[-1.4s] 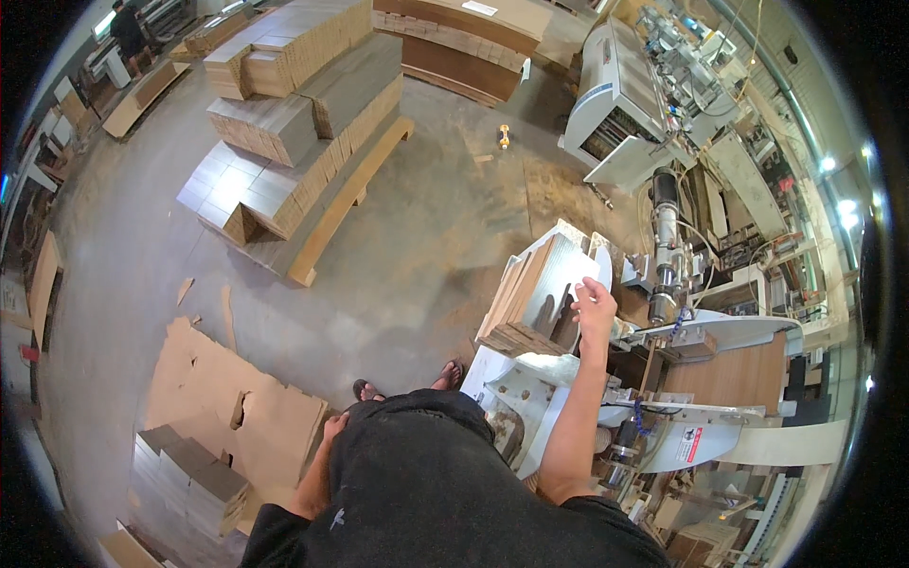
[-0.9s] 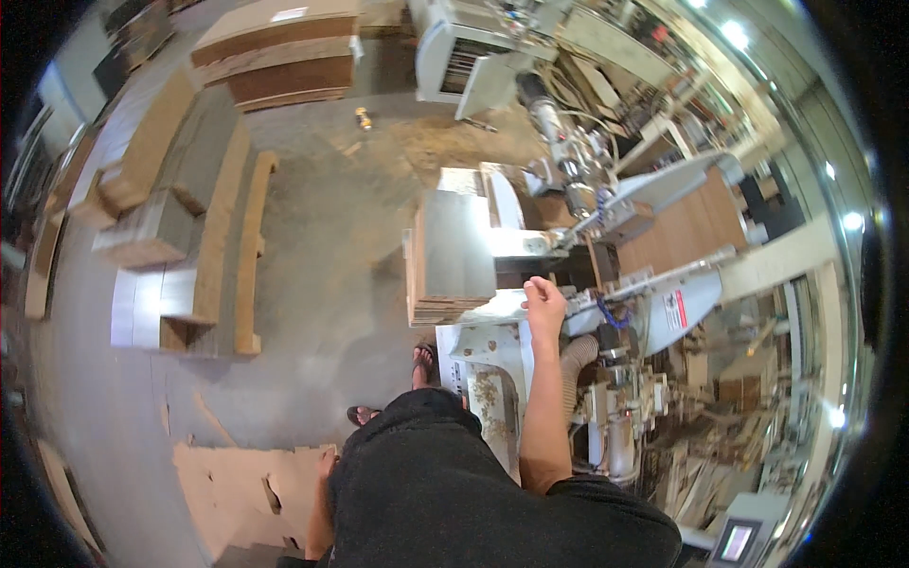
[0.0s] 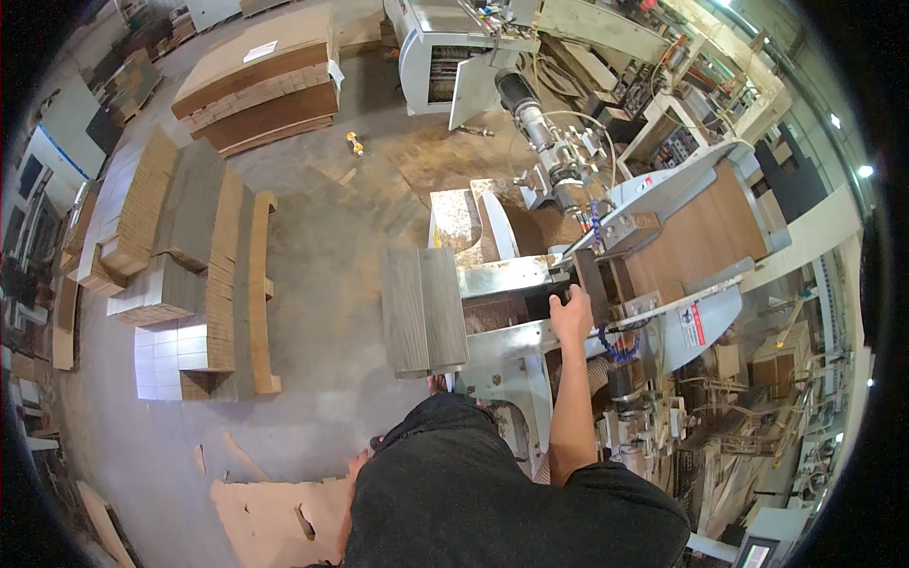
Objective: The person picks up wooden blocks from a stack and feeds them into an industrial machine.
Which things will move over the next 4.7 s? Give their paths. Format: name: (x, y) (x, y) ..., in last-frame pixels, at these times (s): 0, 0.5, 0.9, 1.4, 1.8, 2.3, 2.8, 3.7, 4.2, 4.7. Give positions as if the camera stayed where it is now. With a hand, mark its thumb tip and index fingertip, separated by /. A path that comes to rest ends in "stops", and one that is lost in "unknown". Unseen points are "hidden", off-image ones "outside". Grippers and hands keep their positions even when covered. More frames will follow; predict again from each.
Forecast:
grey wood-grain board: (591, 285) (559, 292) (473, 289) (448, 302) stops
grey wood-grain board: hidden hidden hidden hidden hidden hidden hidden (568, 296) (503, 316) hidden
left hand: (367, 450)/(364, 451) (371, 435)/(379, 443) (368, 441)/(377, 447) (372, 461)/(372, 463) (368, 551)/(358, 522) (383, 543)/(372, 509) (378, 550)/(372, 527) (395, 539)/(391, 518) (415, 544)/(407, 518) (438, 547)/(424, 516)
right hand: (557, 297)/(576, 287) (568, 297)/(573, 297) (495, 283)/(491, 283) (471, 306)/(473, 292) (476, 318)/(482, 291) (517, 349)/(523, 339) (515, 332)/(516, 326) (560, 312)/(584, 293) (504, 314)/(502, 316) (501, 335)/(496, 334)

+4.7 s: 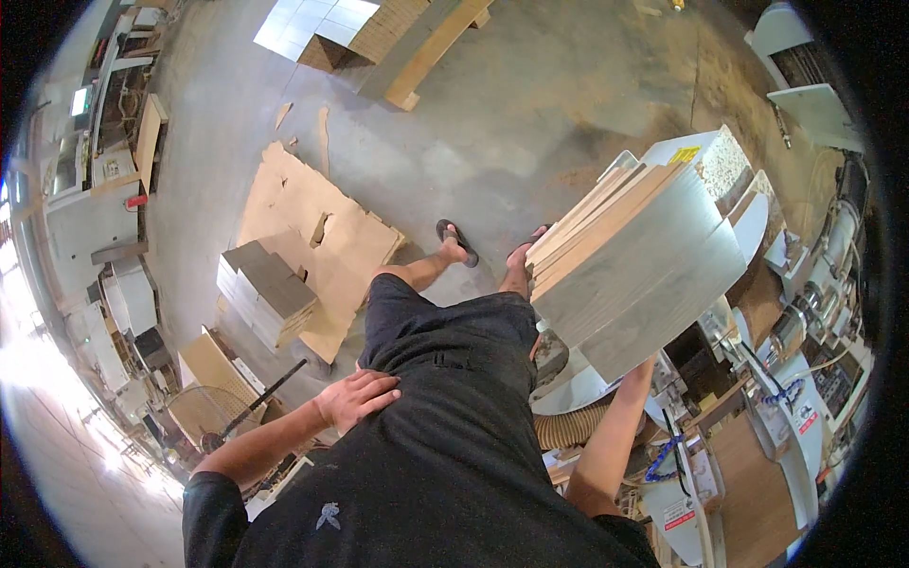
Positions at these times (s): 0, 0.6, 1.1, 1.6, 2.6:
left hand: (379, 421)/(400, 390) (363, 397)/(385, 368) (345, 365)/(368, 336) (353, 358)/(376, 331) (349, 364)/(368, 334)
right hand: (640, 317)/(637, 306) (643, 329)/(651, 325) (605, 332)/(624, 321) (604, 328)/(619, 317) (615, 329)/(641, 322)

